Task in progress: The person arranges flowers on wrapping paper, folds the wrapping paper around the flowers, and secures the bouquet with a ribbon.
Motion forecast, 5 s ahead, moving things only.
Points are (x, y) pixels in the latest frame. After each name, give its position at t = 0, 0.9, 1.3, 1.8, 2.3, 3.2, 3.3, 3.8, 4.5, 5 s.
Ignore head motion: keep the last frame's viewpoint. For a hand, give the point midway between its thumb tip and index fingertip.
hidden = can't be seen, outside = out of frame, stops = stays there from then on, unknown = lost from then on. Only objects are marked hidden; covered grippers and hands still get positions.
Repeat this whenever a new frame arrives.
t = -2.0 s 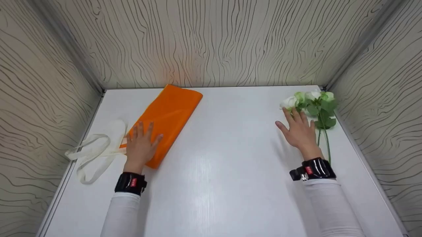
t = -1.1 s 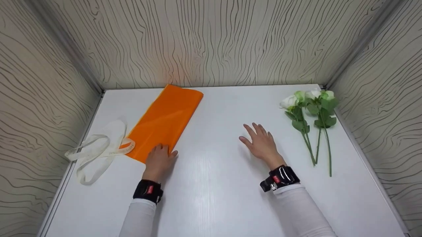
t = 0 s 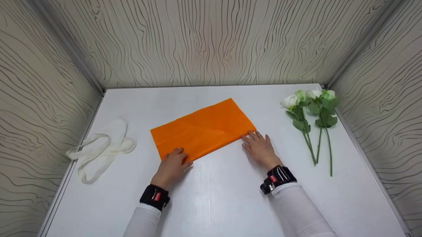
orange-yellow wrapping paper: (203, 130) (208, 140) (208, 141) (207, 142) (208, 141) (207, 140) (206, 139) (201, 134) (202, 140) (207, 136)
left hand: (195, 164) (198, 158) stops
right hand: (247, 146) (240, 183) (245, 154) unknown

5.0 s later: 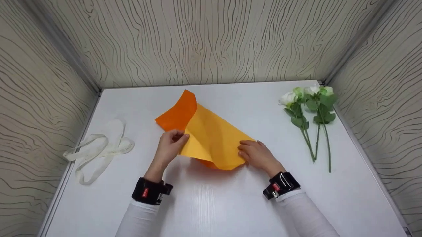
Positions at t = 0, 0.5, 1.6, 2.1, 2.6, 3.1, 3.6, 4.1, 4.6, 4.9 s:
orange-yellow wrapping paper: (205, 135) (211, 125) (211, 126) (212, 132) (216, 133) stops
left hand: (193, 142) (176, 158) (194, 159) (195, 160) (195, 163) stops
right hand: (244, 156) (257, 152) (234, 159) (249, 155) unknown

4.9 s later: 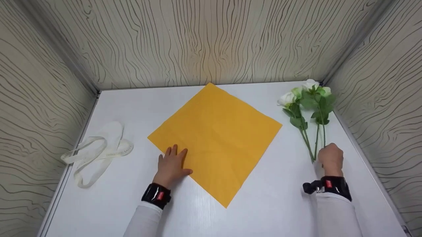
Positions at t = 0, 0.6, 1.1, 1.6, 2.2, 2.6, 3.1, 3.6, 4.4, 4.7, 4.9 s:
small white rose with leaves: (321, 113) (294, 106) (245, 102) (227, 107) (226, 112) stops
green rose with leaves: (320, 118) (320, 118) (320, 118) (320, 118) (320, 118) (320, 118) (320, 118) (320, 118) (322, 118) (317, 111) (305, 102)
right hand: (328, 159) (296, 140) (251, 136) (235, 137) (234, 143) (236, 138) (289, 138) (322, 154) (322, 156) (318, 143) (308, 137)

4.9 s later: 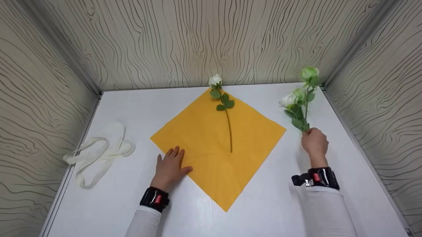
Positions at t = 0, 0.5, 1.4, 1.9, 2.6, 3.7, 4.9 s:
green rose with leaves: (307, 103) (255, 97) (212, 111) (211, 113) stops
right hand: (310, 138) (263, 131) (225, 146) (223, 147) (259, 136) (317, 154) (320, 148)

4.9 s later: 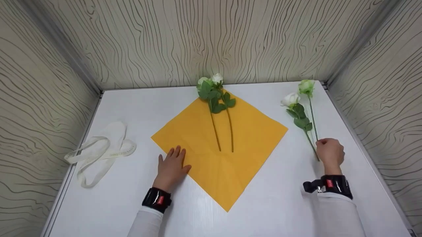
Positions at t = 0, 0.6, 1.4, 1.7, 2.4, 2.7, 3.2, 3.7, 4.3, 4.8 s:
green rose with bare stem: (313, 118) (275, 105) (221, 112) (217, 114) stops
right hand: (323, 147) (277, 140) (229, 141) (226, 142) (233, 138) (266, 133) (319, 153) (322, 161) (319, 156) (317, 154)

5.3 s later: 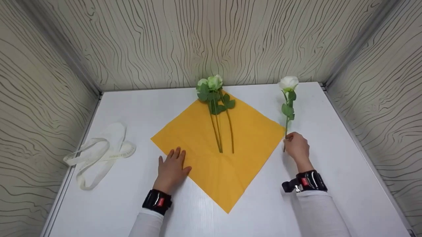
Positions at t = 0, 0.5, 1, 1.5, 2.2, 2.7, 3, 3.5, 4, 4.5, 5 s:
large white rose with leaves: (288, 113) (240, 114) (225, 116) stops
right hand: (291, 144) (248, 144) (237, 145) (234, 148) (255, 158) (263, 171) (263, 172) (263, 171) (262, 168) (261, 160) (260, 160)

